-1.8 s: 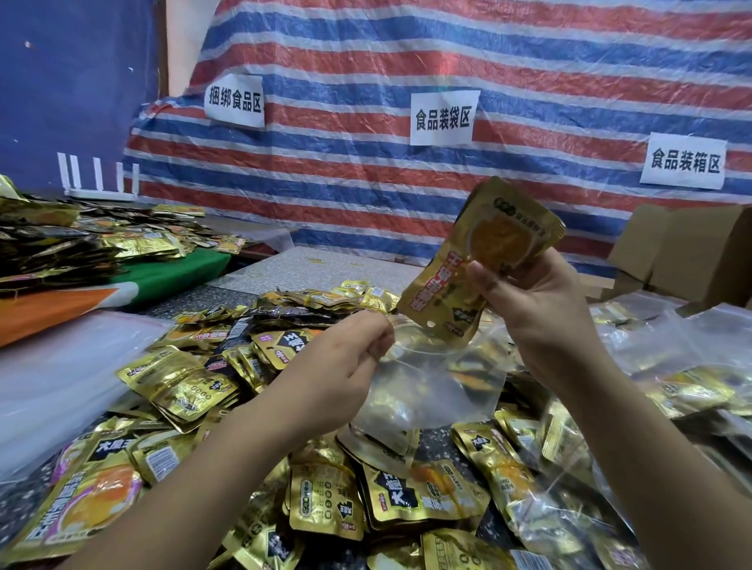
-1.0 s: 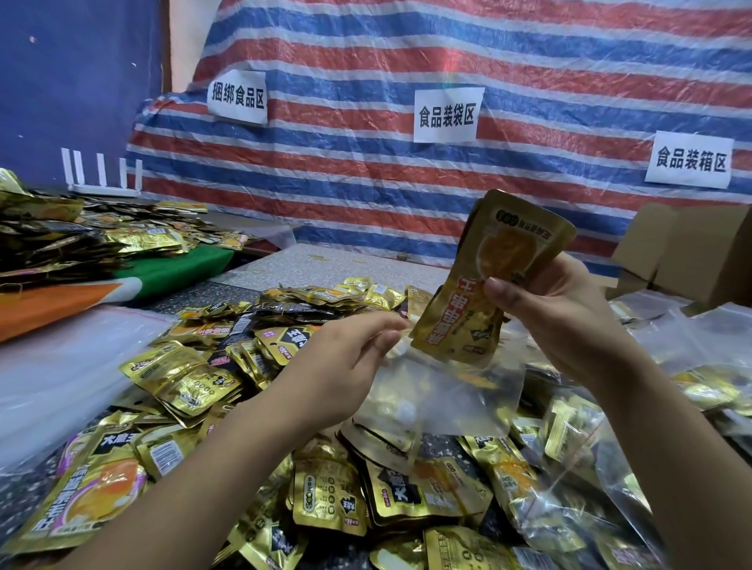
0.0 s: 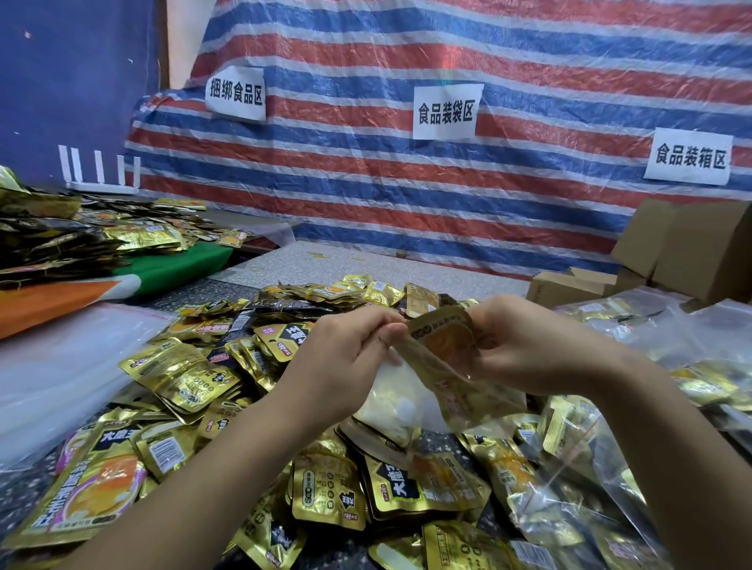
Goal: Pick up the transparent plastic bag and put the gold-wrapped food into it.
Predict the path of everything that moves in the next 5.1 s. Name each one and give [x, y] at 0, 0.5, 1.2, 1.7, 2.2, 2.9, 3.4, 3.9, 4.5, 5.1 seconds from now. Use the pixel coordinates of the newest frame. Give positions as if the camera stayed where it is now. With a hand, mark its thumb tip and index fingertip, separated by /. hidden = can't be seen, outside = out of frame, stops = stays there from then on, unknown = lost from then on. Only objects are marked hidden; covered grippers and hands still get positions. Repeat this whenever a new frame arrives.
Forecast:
transparent zip bag: [432, 388] [431, 380] [439, 400] [429, 396] [455, 373] [454, 338] [427, 323] [412, 330] [382, 317] [393, 321]
long gold snack packet bundle with orange picture: [458, 364] [463, 351] [447, 394] [433, 394] [449, 385] [415, 428] [400, 409] [400, 412] [378, 398] [384, 402]
left hand: [396, 321]/[407, 332] [409, 336]/[409, 305] [411, 318]/[440, 326] [400, 301]/[424, 315] [428, 268]/[433, 296] [445, 167]/[454, 196] [403, 220]/[415, 234] [361, 235]/[377, 256] [328, 222]/[351, 237] [334, 228]/[355, 244]
right hand: [438, 359]/[454, 370] [449, 340]/[451, 346] [440, 369]/[468, 384] [425, 364]/[448, 381] [449, 329]/[443, 337] [506, 238]/[509, 246] [572, 216]/[547, 232] [483, 436]/[513, 433] [421, 458]/[442, 450] [425, 498]/[415, 459]

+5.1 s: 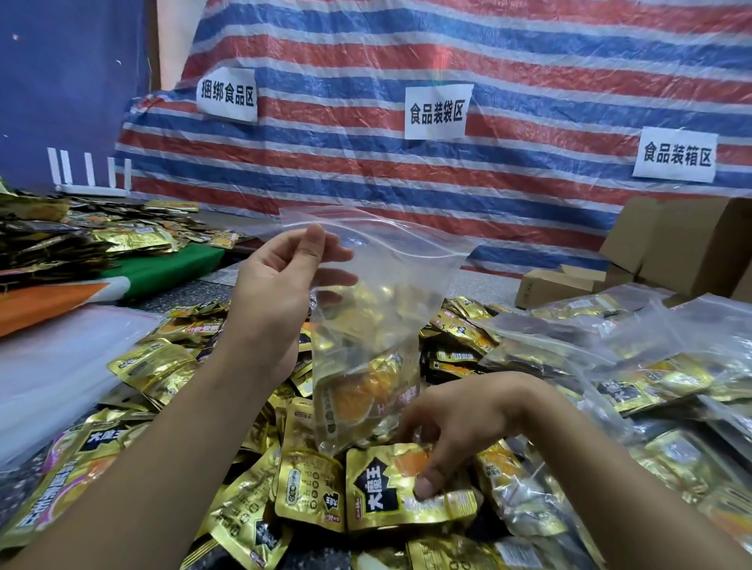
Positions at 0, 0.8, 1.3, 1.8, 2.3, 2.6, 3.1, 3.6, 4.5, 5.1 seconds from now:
transparent zip bag: [376, 317] [396, 313] [403, 354] [405, 359] [399, 365] [399, 370] [400, 375] [406, 379] [428, 359] [473, 380]
long gold snack packet bundle with orange picture: [367, 396] [345, 425] [382, 426] [385, 428] [384, 427] [386, 430] [389, 432] [389, 436] [385, 444] [399, 473]
gold snack packet bundle with black logo: [409, 485] [412, 414] [519, 191] [470, 236] [437, 279] [439, 291] [433, 317] [425, 335] [445, 395] [487, 421]
left hand: [317, 226]/[338, 242] [355, 260]/[363, 272] [388, 290]/[386, 291] [393, 293]/[388, 293] [389, 286]/[386, 290] [390, 282]/[394, 293] [381, 274]/[403, 278] [390, 282]/[415, 292] [394, 234]/[414, 258] [454, 214]/[472, 238]
right hand: [410, 491]/[402, 454] [425, 426]/[397, 402] [518, 202]/[507, 181] [473, 248]/[461, 218] [437, 300]/[427, 262] [439, 313]/[426, 281] [431, 332]/[429, 320] [436, 341]/[437, 329] [462, 275]/[473, 279] [517, 237]/[515, 190]

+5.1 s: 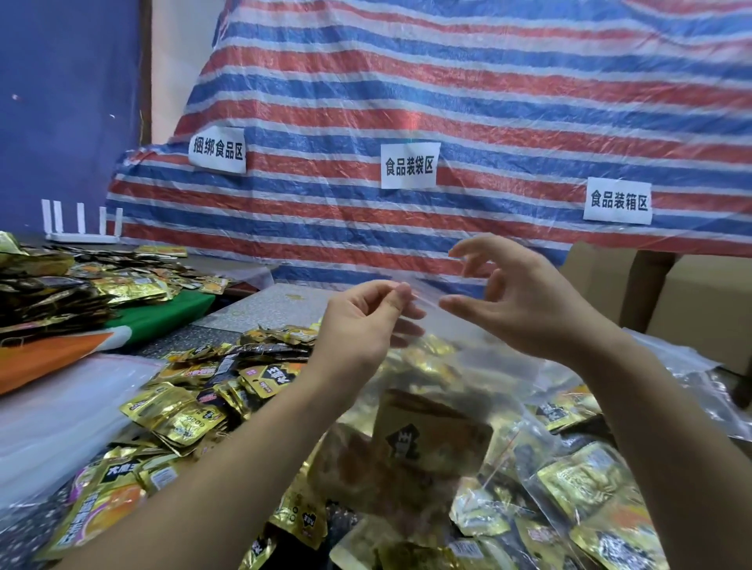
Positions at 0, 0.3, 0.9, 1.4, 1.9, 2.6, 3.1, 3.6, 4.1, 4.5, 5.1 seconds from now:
transparent zip bag: [421, 405] [430, 405] [435, 395] [431, 391] [437, 392] [428, 389] [425, 389] [433, 396] [416, 381] [390, 368] [382, 373]
long gold snack packet bundle with orange picture: [367, 479] [361, 478] [372, 469] [358, 463] [361, 466] [346, 457] [345, 447] [373, 472] [353, 453] [323, 439] [318, 433]
gold snack packet bundle with black logo: [429, 435] [426, 442] [441, 438] [427, 433] [427, 439] [406, 435] [414, 432] [438, 439] [416, 425] [381, 411] [376, 409]
left hand: [403, 283]/[418, 300] [430, 280]/[441, 300] [419, 269]/[430, 277] [422, 257]/[436, 271] [425, 267]/[439, 283] [406, 255]/[416, 273] [404, 255]/[414, 273] [420, 267]/[427, 281] [406, 250]/[414, 268] [369, 240]/[375, 255] [365, 242]/[371, 257]
right hand: [442, 303]/[444, 266] [428, 292]/[444, 309] [435, 282]/[442, 300] [427, 271]/[429, 281] [426, 275]/[429, 292] [424, 282]/[429, 300] [418, 280]/[419, 295] [415, 275]/[419, 290] [424, 278]/[429, 297] [449, 307]/[452, 327] [466, 333]/[477, 354]

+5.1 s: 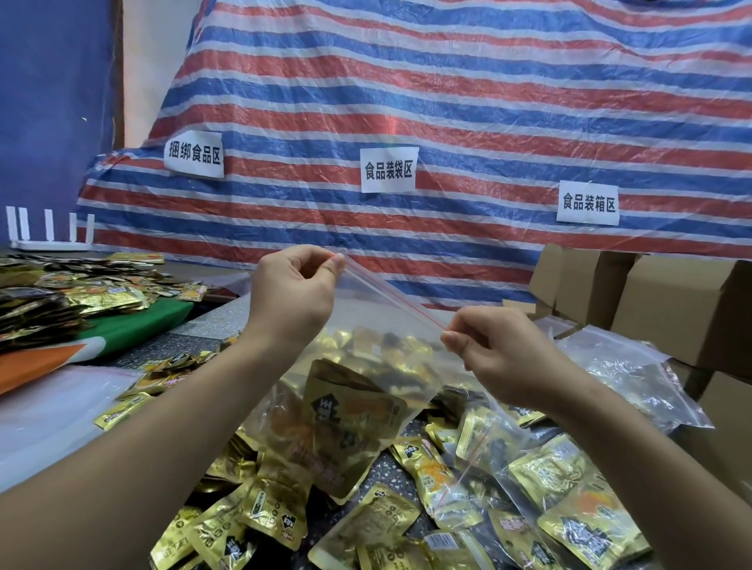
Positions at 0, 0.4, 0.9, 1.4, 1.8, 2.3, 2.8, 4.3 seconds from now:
transparent zip bag: [358, 376] [377, 396] [395, 426] [430, 379] [512, 315] [495, 352] [492, 356] [497, 358]
long gold snack packet bundle with orange picture: [296, 437] [334, 453] [375, 472] [405, 432] hidden hidden hidden hidden
gold snack packet bundle with black logo: [353, 411] [389, 420] [397, 444] [430, 391] hidden hidden hidden hidden
left hand: [339, 250]/[345, 265] [388, 257]/[402, 269] [409, 299]/[428, 306] [384, 299]/[386, 290] [360, 372]/[368, 363] [424, 466]/[422, 446] [442, 546]/[445, 469] [261, 416]/[217, 384]
right hand: [438, 336]/[449, 355] [382, 321]/[411, 279] [381, 425]/[380, 404] [444, 378]/[436, 390] [542, 314]/[530, 306] [482, 361]/[510, 371] [484, 354]/[508, 366] [461, 332]/[484, 342]

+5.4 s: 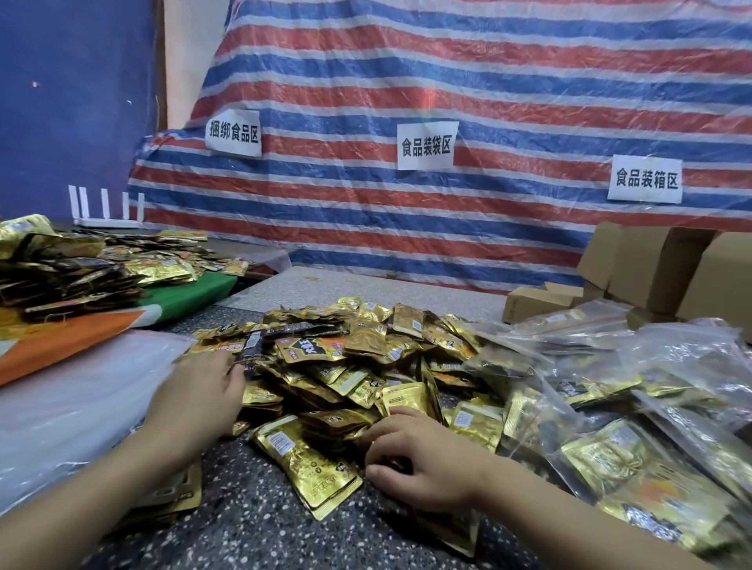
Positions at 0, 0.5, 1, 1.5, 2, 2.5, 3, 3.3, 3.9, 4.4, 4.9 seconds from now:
second transparent zip bag: hidden hidden [88, 381] [158, 386] [359, 355] [426, 369] [414, 382] [389, 378] [405, 387] [415, 390] [425, 373]
left hand: [242, 364]/[237, 373] [199, 347]/[170, 338] [174, 360]/[171, 366] [214, 324]/[214, 326] [388, 352]/[404, 324] [406, 380]/[425, 357] [425, 383]/[428, 401] [415, 396]/[415, 400] [425, 415]/[412, 422] [413, 418]/[407, 427] [370, 358]/[368, 384]
right hand: [368, 466]/[367, 463] [369, 406]/[379, 374] [372, 412]/[379, 381] [372, 415]/[380, 386] [388, 384]/[378, 393] [444, 327]/[435, 369] [426, 376]/[422, 396] [421, 391]/[412, 413] [417, 402]/[408, 422] [412, 407]/[409, 426] [482, 375]/[489, 399]

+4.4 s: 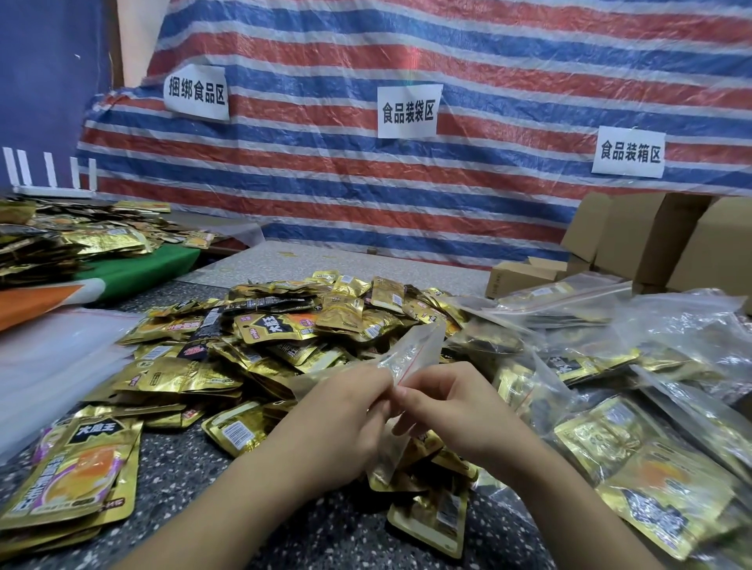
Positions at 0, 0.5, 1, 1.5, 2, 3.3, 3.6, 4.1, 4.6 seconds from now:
second transparent zip bag: [394, 370] [405, 350] [423, 358] [445, 367] [385, 287] [426, 304] [440, 321] [433, 385] [483, 419]
gold snack packet bundle with barcode: [456, 461] [456, 461] [456, 461] [456, 461] [456, 461] [560, 286] [602, 278] [573, 273] [517, 260]
left hand: [391, 401]/[385, 411] [342, 334]/[339, 363] [356, 321]/[363, 352] [414, 403]/[418, 395] [326, 282]/[330, 290] [338, 325]/[353, 324] [349, 358]/[368, 348] [360, 355]/[380, 343] [401, 373]/[413, 373]
right hand: [390, 389]/[386, 410] [470, 351]/[477, 378] [448, 358]/[465, 387] [464, 343]/[461, 383] [465, 362]/[489, 404] [577, 282]/[547, 277] [642, 270]/[592, 261] [590, 276]/[563, 259] [503, 292]/[497, 268]

